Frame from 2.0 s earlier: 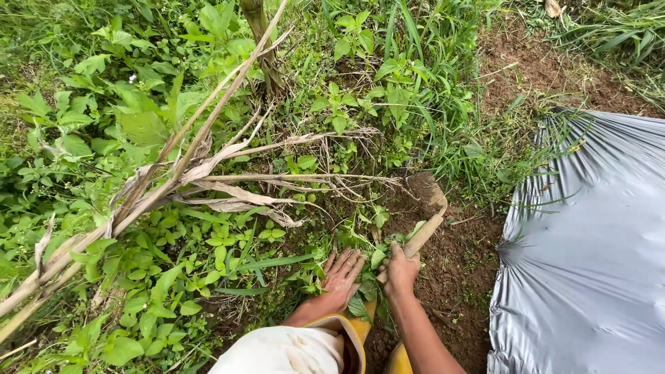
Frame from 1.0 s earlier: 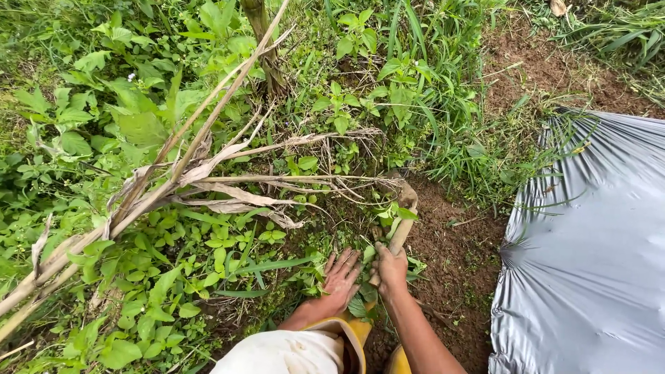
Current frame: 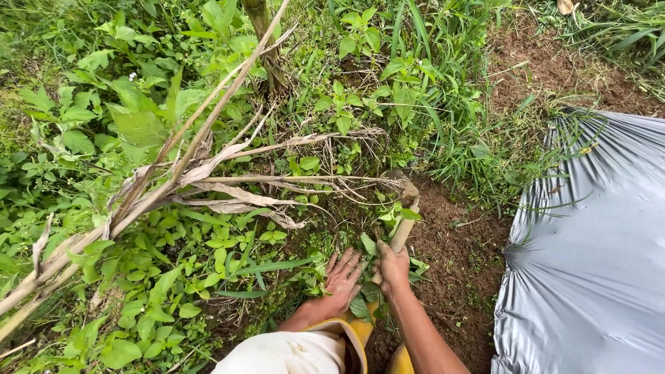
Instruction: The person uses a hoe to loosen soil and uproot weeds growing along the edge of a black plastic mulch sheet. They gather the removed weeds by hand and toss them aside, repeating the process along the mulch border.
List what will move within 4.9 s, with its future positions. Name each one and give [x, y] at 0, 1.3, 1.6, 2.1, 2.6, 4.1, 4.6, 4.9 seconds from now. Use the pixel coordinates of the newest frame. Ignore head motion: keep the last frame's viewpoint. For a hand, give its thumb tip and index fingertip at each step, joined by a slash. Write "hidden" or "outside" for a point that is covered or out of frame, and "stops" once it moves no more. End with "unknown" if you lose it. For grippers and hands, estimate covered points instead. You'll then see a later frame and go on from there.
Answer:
small hand hoe with wooden handle: [403, 225] [394, 259] [420, 240] [414, 233] [402, 234] [456, 249] stops
left hand: [362, 288]/[365, 262] [360, 282]/[362, 256] [362, 280]/[362, 255] [358, 279]/[362, 260] [362, 281]/[363, 258] [362, 285]/[363, 262] [350, 275]/[335, 247] [345, 279]/[322, 255]
right hand: [378, 246]/[381, 249] [383, 299]/[387, 293] [389, 263]/[397, 263] [381, 254]/[386, 255] [377, 268]/[382, 265] [347, 217]/[373, 209] [353, 230]/[355, 240] [344, 238]/[351, 258]

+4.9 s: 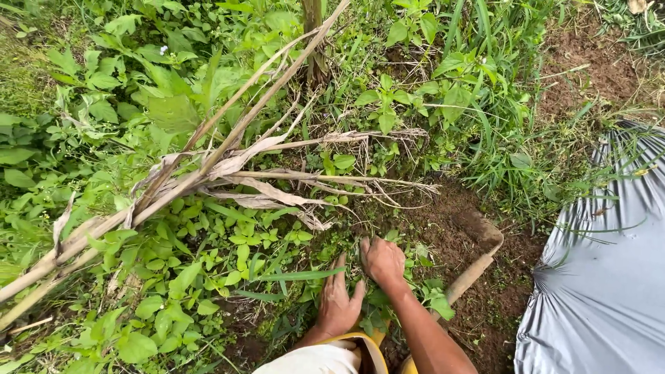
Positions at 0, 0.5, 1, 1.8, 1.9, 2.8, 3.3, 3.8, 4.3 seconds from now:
bunch of leafy green weeds: [380, 289] [376, 294] [388, 292] [413, 297] [418, 301] [408, 311] [430, 300] [426, 316] [412, 314]
left hand: [363, 283]/[341, 255] [365, 289]/[346, 260] [387, 319]/[379, 279] [386, 327]/[383, 307] [386, 329]/[385, 316] [384, 297]/[380, 292] [385, 304]/[372, 281] [404, 329]/[409, 297] [405, 323]/[387, 282]
right hand: [364, 239]/[369, 261] [367, 244]/[368, 263] [400, 259]/[415, 265] [362, 263]/[368, 277] [376, 268]/[376, 285] [387, 272]/[423, 266] [382, 260]/[396, 261] [425, 277]/[447, 296] [409, 292]/[443, 290]

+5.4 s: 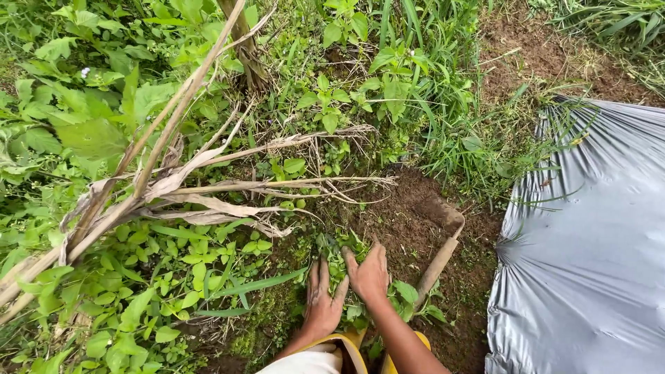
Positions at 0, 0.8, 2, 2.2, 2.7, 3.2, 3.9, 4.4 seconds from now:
bunch of leafy green weeds: [349, 275] [356, 273] [363, 278] [364, 279] [356, 289] [357, 281] [365, 278] [360, 290]
left hand: [342, 280]/[321, 256] [344, 288]/[336, 257] [342, 285]/[331, 258] [341, 288]/[329, 259] [343, 287]/[332, 262] [343, 285]/[333, 255] [344, 282]/[338, 265] [346, 287]/[333, 257]
right hand: [343, 250]/[376, 240] [357, 211]/[361, 205] [324, 222]/[320, 237] [312, 216]/[340, 201] [322, 219]/[330, 205] [331, 174]/[356, 148] [300, 228]/[324, 213] [338, 221]/[356, 215]

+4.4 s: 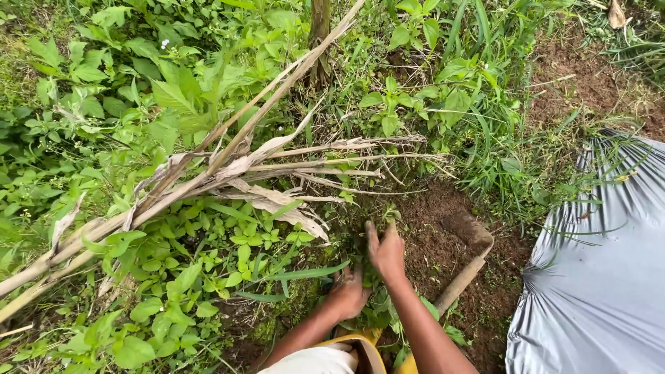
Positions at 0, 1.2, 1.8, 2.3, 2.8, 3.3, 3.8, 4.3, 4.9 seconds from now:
bunch of leafy green weeds: [382, 295] [383, 284] [381, 292] [400, 290] [396, 283] [391, 293] [379, 275] [391, 275] [409, 292]
left hand: [369, 290]/[358, 258] [368, 289]/[359, 252] [374, 289]/[344, 257] [398, 296]/[385, 253] [400, 286]/[368, 254] [398, 295]/[382, 260] [383, 271]/[359, 247] [393, 275]/[362, 246] [409, 292]/[401, 256]
right hand: [369, 224]/[386, 220] [391, 262]/[399, 237] [370, 249]/[382, 236] [433, 268]/[436, 260] [411, 250]/[424, 239] [404, 293]/[421, 282] [404, 248]/[406, 248] [411, 233]/[414, 227] [425, 301]/[433, 312]

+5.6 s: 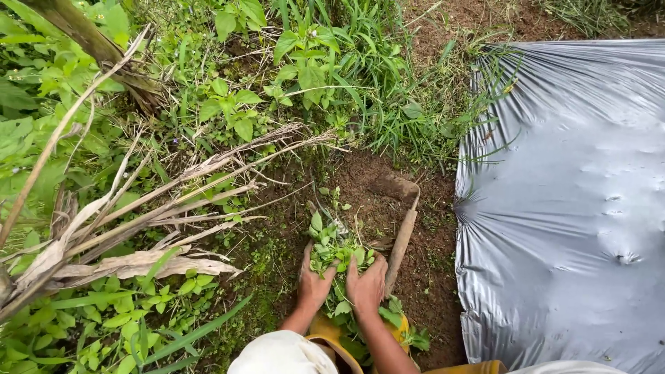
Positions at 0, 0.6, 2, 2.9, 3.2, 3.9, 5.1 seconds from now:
bunch of leafy green weeds: [340, 266] [332, 265] [552, 334] outside outside outside hidden
left hand: [338, 262]/[309, 241] [329, 260]/[311, 244] [656, 356]/[587, 267] outside outside outside outside
right hand: [352, 256]/[380, 253] [340, 245]/[358, 233] [635, 363]/[582, 345] outside outside outside outside

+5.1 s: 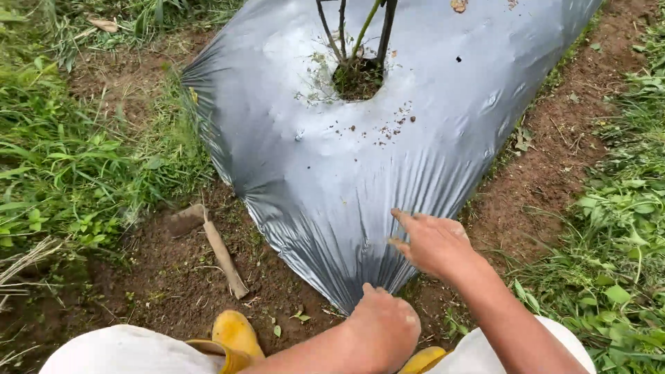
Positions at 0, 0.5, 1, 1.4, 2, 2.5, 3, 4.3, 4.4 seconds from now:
small hand hoe with wooden handle: [213, 238] [213, 238] [210, 243] [191, 227] [151, 130] [146, 104] [172, 146] [159, 89] [168, 76]
right hand: [390, 243]/[396, 210] [273, 274]/[274, 251] [211, 302]/[212, 284] [181, 259]/[192, 243] [121, 154]/[141, 143] [141, 151]/[155, 128] [174, 175]/[186, 177] [157, 114]/[174, 117] [157, 105]/[175, 110]

